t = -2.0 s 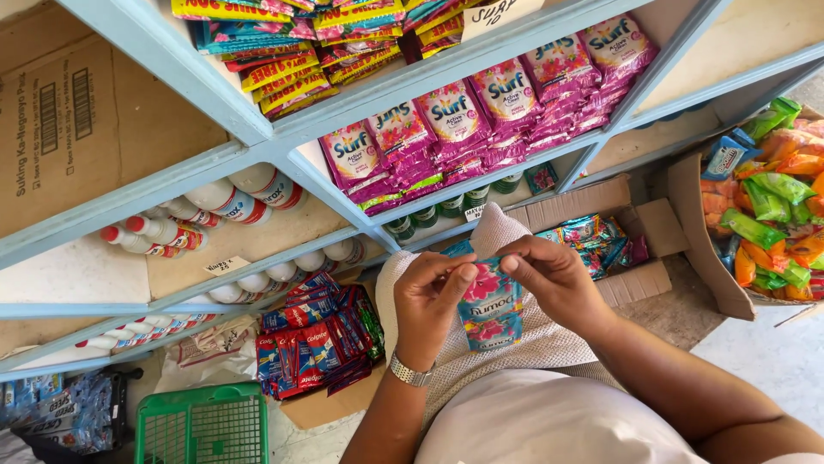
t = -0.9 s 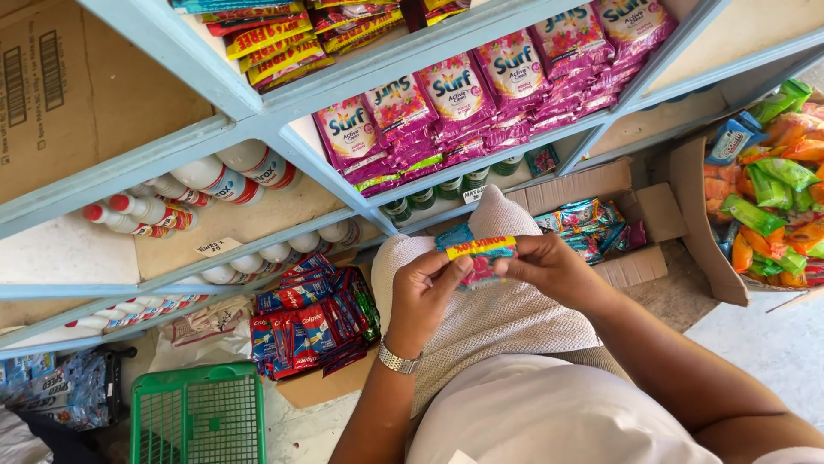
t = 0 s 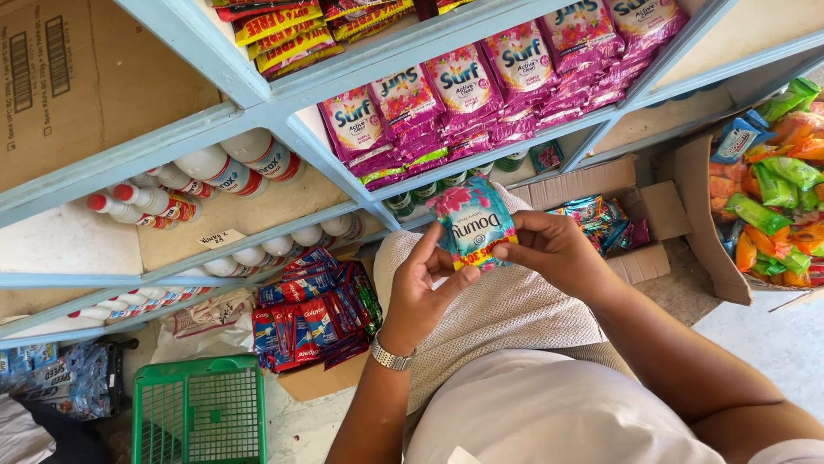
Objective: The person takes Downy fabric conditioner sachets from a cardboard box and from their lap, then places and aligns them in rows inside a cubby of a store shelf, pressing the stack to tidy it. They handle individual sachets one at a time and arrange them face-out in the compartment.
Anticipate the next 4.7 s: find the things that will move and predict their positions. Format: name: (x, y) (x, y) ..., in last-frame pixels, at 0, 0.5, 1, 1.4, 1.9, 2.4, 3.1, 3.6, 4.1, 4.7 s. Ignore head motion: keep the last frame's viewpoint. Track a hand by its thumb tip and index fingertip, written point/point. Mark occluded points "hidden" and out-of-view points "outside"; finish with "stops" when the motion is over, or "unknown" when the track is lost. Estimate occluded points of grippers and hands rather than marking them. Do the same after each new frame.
teal Downy sachet strip: (474, 226) (457, 239) (482, 243) (484, 238) (459, 253) (451, 234) (469, 244) (476, 249) (478, 273) (483, 247)
left hand: (474, 274)/(446, 216) (427, 258)/(416, 200) (466, 272)/(467, 261) (465, 269)/(464, 256) (430, 251)/(431, 231) (457, 275)/(411, 207) (474, 280)/(442, 214) (477, 275)/(468, 237) (447, 248)/(444, 223) (485, 260)/(475, 207)
right hand: (499, 252)/(489, 237) (490, 273)/(479, 271) (501, 254)/(484, 231) (503, 266)/(486, 227) (489, 284)/(471, 269) (493, 276)/(479, 259) (511, 257)/(495, 230) (508, 260)/(494, 231) (517, 303)/(493, 267) (504, 252)/(493, 230)

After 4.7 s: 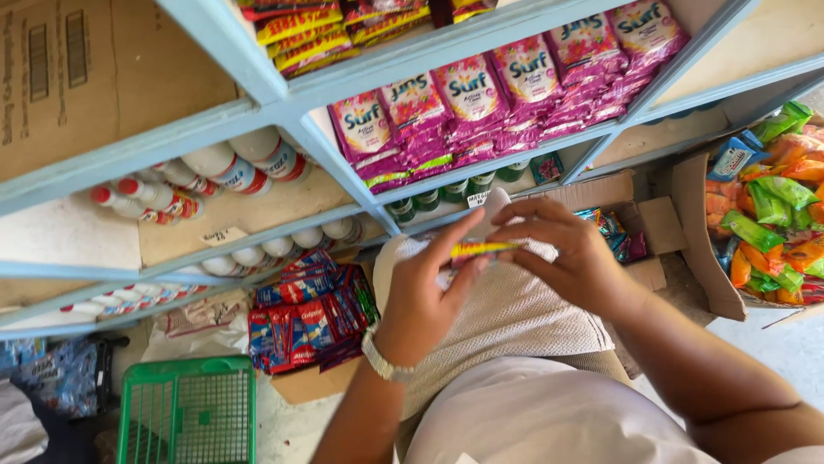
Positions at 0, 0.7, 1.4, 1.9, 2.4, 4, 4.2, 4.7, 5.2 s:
teal Downy sachet strip: (485, 250) (545, 223) (470, 283) (481, 283) (532, 278) (497, 286) (498, 289) (478, 282) (507, 182)
left hand: (487, 262)/(479, 210) (501, 246)/(508, 227) (430, 257)/(441, 248) (409, 241)/(428, 245) (507, 317)/(520, 274) (467, 326)/(464, 300) (493, 311)/(479, 275) (452, 266)/(473, 255) (493, 143)/(529, 109)
right hand: (505, 256)/(495, 235) (560, 229)/(556, 215) (562, 365)/(556, 354) (614, 361)/(606, 346) (552, 198)/(557, 189) (513, 293)/(497, 261) (515, 281)/(506, 242) (514, 320)/(510, 231) (559, 296)/(522, 259)

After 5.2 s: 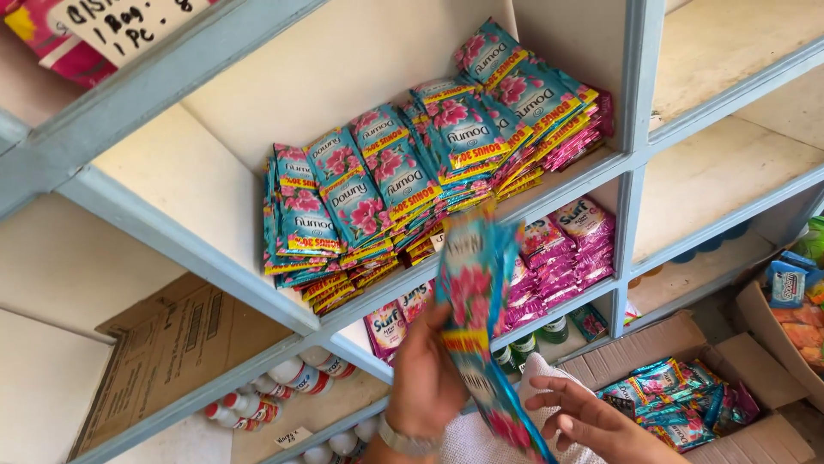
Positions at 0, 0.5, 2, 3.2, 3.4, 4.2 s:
teal Downy sachet strip: (476, 322) (474, 126) (449, 157) stops
left hand: (439, 303)/(462, 275) (436, 88)/(408, 68) (480, 352)/(484, 331) (481, 190)/(481, 190) (489, 180)/(494, 174) (497, 185)/(497, 188)
right hand: (565, 414)/(537, 383) (567, 399)/(554, 361) (527, 276)/(535, 244) (519, 179)/(526, 181) (515, 178)/(527, 174) (525, 179)/(536, 175)

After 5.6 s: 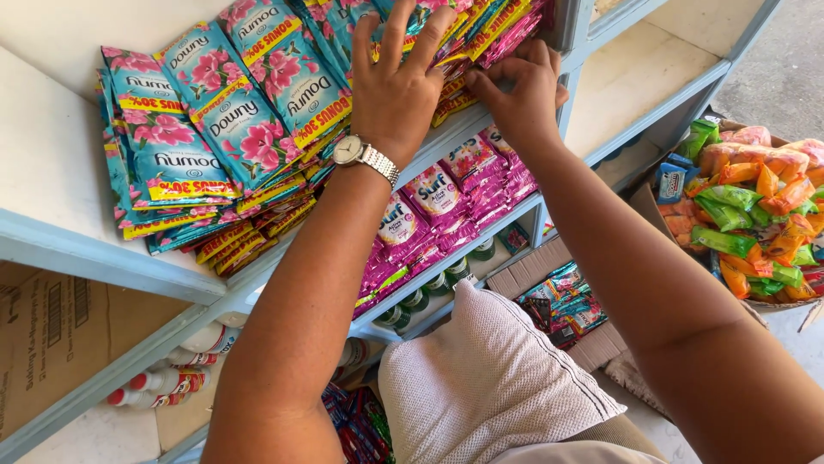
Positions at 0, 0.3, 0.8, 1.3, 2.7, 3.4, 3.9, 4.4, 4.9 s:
left hand: (431, 68)/(429, 71) (431, 66)/(424, 75) (434, 72)/(429, 81) (435, 66)/outside (371, 112)/(376, 116) (376, 94)/(387, 105) (385, 97)/(398, 96) (381, 90)/(376, 101) (383, 95)/(376, 107)
right hand: (466, 83)/(485, 88) (464, 71)/(484, 69) (471, 74)/(480, 79) (495, 62)/(504, 71) (432, 109)/(425, 105) (456, 106)/(452, 105) (439, 99)/(435, 104) (443, 110)/(435, 104) (429, 114)/(414, 92)

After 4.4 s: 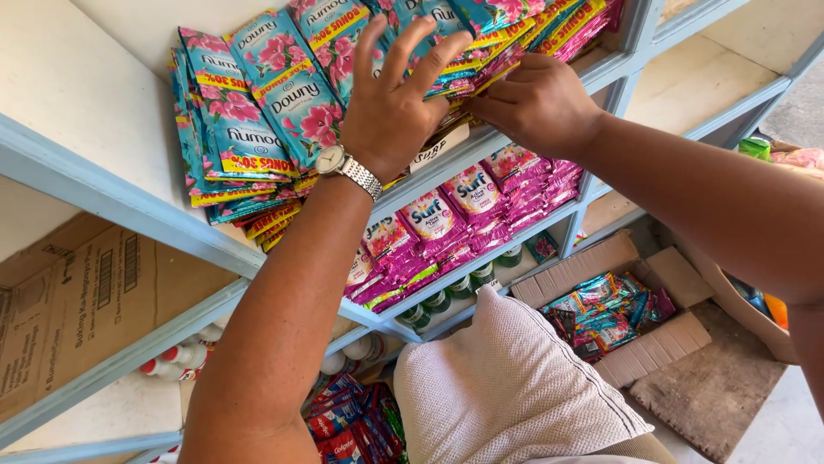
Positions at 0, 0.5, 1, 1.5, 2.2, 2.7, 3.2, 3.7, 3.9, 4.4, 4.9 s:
left hand: (430, 97)/(424, 107) (431, 103)/(424, 113) (430, 102)/(434, 96) (426, 83)/(429, 77) (410, 130)/(415, 82) (391, 168)/(396, 133) (383, 415)/(377, 402) (427, 337)/(429, 326) (493, 301)/(502, 290) (533, 268)/(540, 254) (541, 259)/(549, 246)
right hand: (487, 120)/(480, 114) (474, 123)/(462, 102) (474, 114)/(473, 107) (459, 106)/(449, 97) (449, 95)/(431, 43) (498, 109)/(489, 42) (627, 393)/(621, 362) (579, 325)/(578, 311) (561, 330)/(561, 318) (578, 316)/(573, 309) (563, 281)/(560, 265)

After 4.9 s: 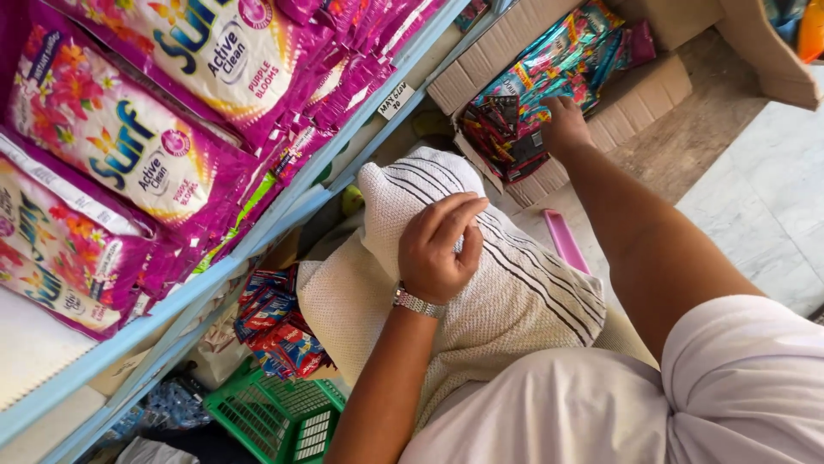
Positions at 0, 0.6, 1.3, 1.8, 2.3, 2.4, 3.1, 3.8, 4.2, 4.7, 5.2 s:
teal Downy sachet strip: hidden (526, 73) (530, 140) (552, 187) (381, 312) (352, 328) (297, 428) (311, 432) (317, 454) (310, 433) (284, 381)
left hand: (470, 215)/(482, 197) (478, 205)/(492, 184) (468, 232)/(477, 218) (457, 242)/(463, 232) (352, 338)/(368, 306) (332, 364)/(341, 337) outside/(270, 430) outside/(288, 445) (316, 463)/(300, 450) (338, 440)/(330, 397) (244, 409)/(241, 378)
right hand: (543, 124)/(542, 100) (513, 117)/(506, 79) (535, 179)/(538, 166) (554, 194)/(567, 181) (437, 357)/(447, 337) (423, 370)/(423, 339) (357, 433)/(349, 418) (362, 423)/(345, 406) (333, 461)/(311, 442) (293, 458)/(266, 399) (374, 389)/(375, 376)

